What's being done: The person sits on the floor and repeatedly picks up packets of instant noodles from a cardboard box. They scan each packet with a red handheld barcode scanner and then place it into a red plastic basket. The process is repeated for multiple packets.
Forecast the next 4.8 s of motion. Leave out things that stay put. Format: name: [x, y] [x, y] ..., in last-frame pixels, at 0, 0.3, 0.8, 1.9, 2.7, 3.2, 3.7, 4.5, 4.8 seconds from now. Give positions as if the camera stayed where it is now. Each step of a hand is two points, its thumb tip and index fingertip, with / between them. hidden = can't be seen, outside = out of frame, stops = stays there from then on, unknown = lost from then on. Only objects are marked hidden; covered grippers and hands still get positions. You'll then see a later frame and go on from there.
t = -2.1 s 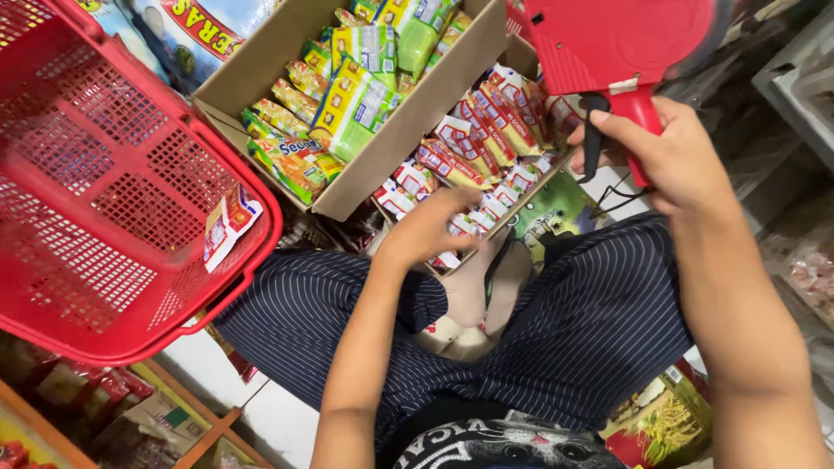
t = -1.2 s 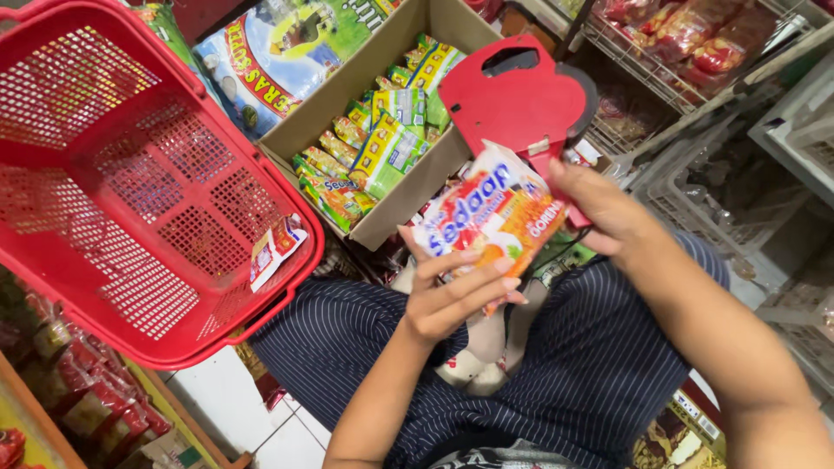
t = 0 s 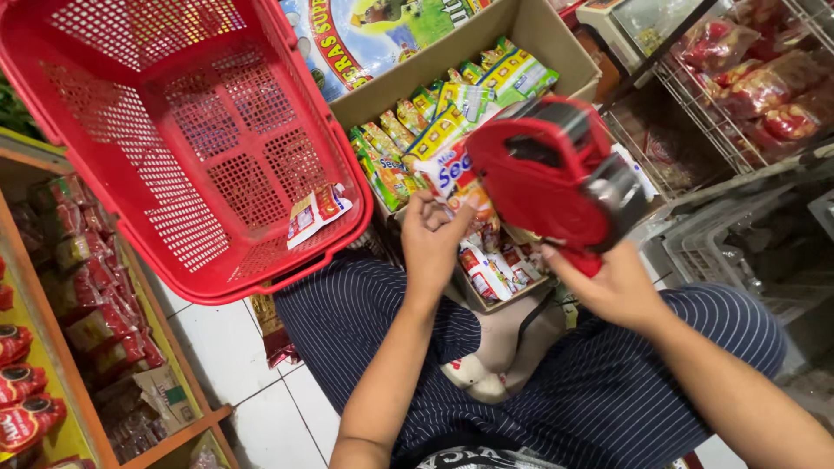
red handheld labeler gun: [547, 176] [512, 211] [558, 133] [719, 113] [578, 153] [651, 104] [605, 152] [527, 193] [534, 176]
white and orange Mie Sedaap packet: [453, 176] [369, 152] [325, 176] [325, 187] stops
white and orange Mie Sedaap packet: hidden hidden hidden [524, 217] [541, 224] [554, 213] [485, 180] [275, 147] [308, 158]
left hand: [470, 204]/[445, 200] [374, 198]/[343, 195] [303, 197]/[298, 176] [498, 202]/[505, 190] [490, 235]/[489, 243] [495, 216]/[493, 192] [459, 197]/[453, 192] [276, 187]/[245, 183] [300, 185]/[295, 178]
right hand: [548, 259]/[544, 235] [540, 278]/[531, 252] [562, 221]/[567, 201] [692, 188]/[667, 187] [590, 214]/[569, 214] [593, 214]/[599, 183] [587, 238]/[591, 216] [546, 267]/[541, 244] [552, 253]/[551, 236]

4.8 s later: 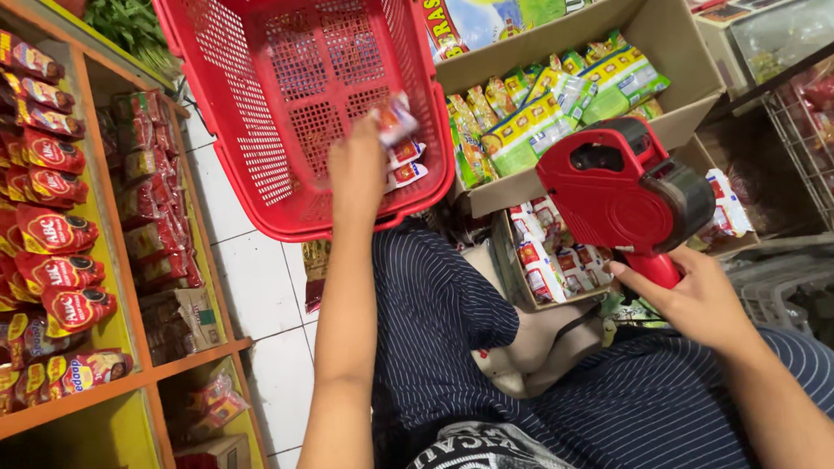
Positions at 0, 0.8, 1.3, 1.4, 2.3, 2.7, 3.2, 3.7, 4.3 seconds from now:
red handheld labeler gun: [619, 191] outside outside [828, 168] [748, 150] [765, 172] [656, 203] [644, 221] [672, 183]
white and orange Mie Sedaap packet: [391, 121] [405, 130] stops
white and orange Mie Sedaap packet: hidden [608, 220] [618, 242] [623, 233] [621, 252] [545, 181] [542, 171] [380, 106] [391, 99]
left hand: [376, 146]/[372, 138] [627, 229]/[620, 193] [586, 263]/[584, 246] [590, 256]/[579, 234] [579, 252]/[580, 228] [517, 201]/[503, 184] [538, 197]/[511, 190] [369, 147]/[339, 144] [379, 122]/[380, 112]
right hand: [617, 274]/[619, 256] [804, 240]/[783, 237] [797, 231]/[766, 229] [782, 232]/[758, 231] [688, 251]/[696, 223] [684, 257]/[675, 241] [615, 272]/[616, 254] [618, 290]/[613, 276] [641, 260]/[640, 237]

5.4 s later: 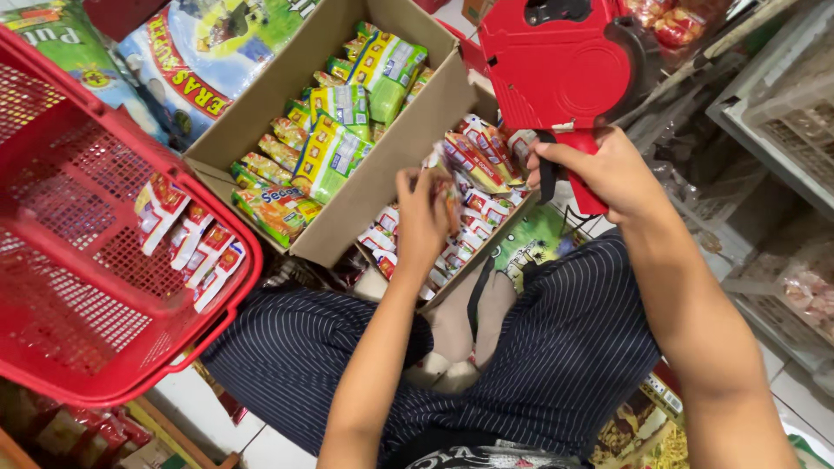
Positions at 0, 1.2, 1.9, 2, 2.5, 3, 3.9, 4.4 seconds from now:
red handheld labeler gun: [563, 63] [446, 79] [427, 139] [425, 157] [393, 221] [408, 176] [537, 75] [563, 62]
white and orange Mie Sedaap packet: [444, 193] [395, 206] [323, 206] [325, 200] [286, 192] [20, 218] [122, 201] [122, 201]
white and orange Mie Sedaap packet: hidden hidden hidden hidden hidden hidden [434, 182] [478, 181]
left hand: [439, 195]/[442, 177] [381, 258]/[316, 231] [285, 222]/[288, 213] [290, 220]/[291, 210] [260, 220]/[255, 216] [47, 250]/outside [409, 235]/[408, 215] [478, 181]/[469, 157]
right hand: [543, 146]/[536, 143] [434, 191]/[428, 157] [438, 225]/[435, 218] [437, 237]/[431, 213] [420, 280]/[405, 247] [427, 245]/[417, 213] [521, 149]/[518, 142] [549, 142]/[538, 144]

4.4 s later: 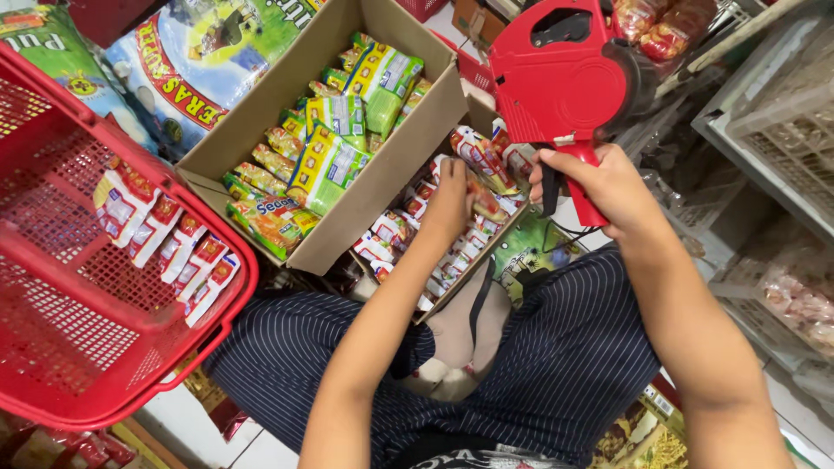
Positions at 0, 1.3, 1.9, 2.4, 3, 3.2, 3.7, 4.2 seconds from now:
red handheld labeler gun: [563, 78] [500, 109] [425, 201] [412, 195] [386, 151] [402, 123] [600, 72] [603, 71]
white and orange Mie Sedaap packet: [477, 193] [402, 228] [337, 205] [106, 265] [96, 187] stops
white and orange Mie Sedaap packet: [482, 156] [482, 156] [482, 156] [482, 156] [482, 156] [482, 156] [482, 156] [483, 182]
left hand: [476, 192]/[467, 169] [371, 250]/[374, 230] [344, 226]/[348, 231] [129, 306]/[118, 312] [133, 215]/[107, 190] [172, 218]/[126, 192] [473, 227]/[474, 183] [476, 199]/[482, 165]
right hand: [550, 155]/[539, 157] [477, 204]/[478, 183] [434, 270]/[428, 236] [427, 265]/[418, 237] [406, 228]/[400, 214] [413, 203]/[409, 193] [562, 140]/[559, 135] [575, 149]/[566, 148]

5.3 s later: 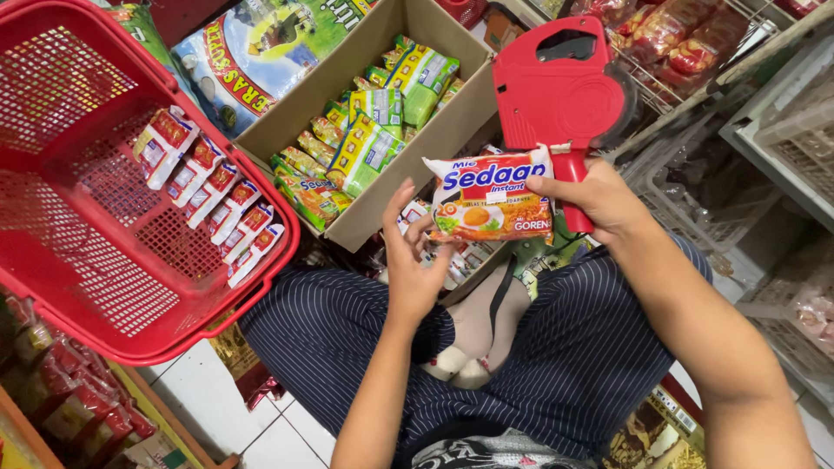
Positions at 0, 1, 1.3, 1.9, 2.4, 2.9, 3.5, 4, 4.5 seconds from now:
red handheld labeler gun: [560, 91] [515, 135] [461, 174] [428, 137] [448, 101] [579, 78] [578, 77] [577, 78] [527, 107]
white and orange Mie Sedaap packet: [493, 197] [399, 173] [379, 169] [136, 299] [173, 306] [191, 298] stops
white and orange Mie Sedaap packet: hidden hidden hidden hidden hidden [409, 225] [451, 235] [516, 244] [476, 209]
left hand: [453, 241]/[409, 193] [394, 200]/[374, 200] [387, 192]/[370, 190] [139, 363]/[104, 328] [212, 307]/[209, 282] [399, 247]/[400, 228] [444, 222]/[448, 215] [456, 268]/[462, 266] [425, 235]/[422, 233]
right hand: [533, 184]/[529, 154] [505, 211]/[502, 193] [470, 241]/[464, 212] [441, 218]/[431, 186] [453, 185]/[449, 149] [543, 135]/[540, 121] [561, 144]/[549, 146] [561, 142]/[552, 147] [535, 161]/[517, 172]

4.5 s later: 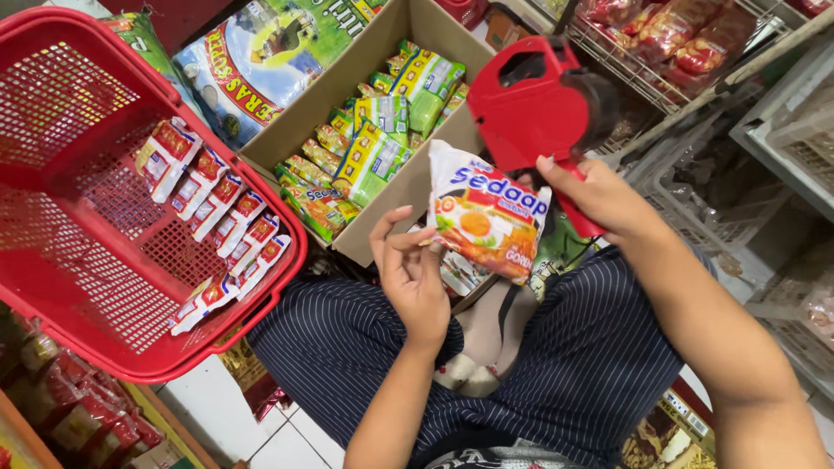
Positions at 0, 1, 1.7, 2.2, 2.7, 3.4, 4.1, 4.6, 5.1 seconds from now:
red handheld labeler gun: [537, 108] [531, 116] [468, 199] [465, 167] [456, 148] [580, 106] [525, 123] [573, 88] [506, 154]
white and orange Mie Sedaap packet: [486, 212] [479, 229] [375, 178] [161, 247] [203, 269] [187, 283] stops
white and orange Mie Sedaap packet: hidden hidden hidden hidden hidden [437, 257] [513, 242] [497, 198] [389, 190]
left hand: [434, 238]/[432, 237] [458, 242]/[456, 220] [387, 209]/[360, 190] [182, 295]/[136, 304] [190, 300]/[174, 273] [425, 269]/[444, 256] [466, 270]/[475, 271] [453, 228]/[464, 216] [375, 224]/[367, 215]
right hand: [545, 163]/[526, 173] [526, 197]/[522, 170] [477, 261]/[468, 230] [474, 241]/[464, 208] [468, 223]/[460, 190] [561, 169]/[552, 165] [545, 169]/[524, 201] [536, 182]/[534, 147] [507, 228]/[502, 203]

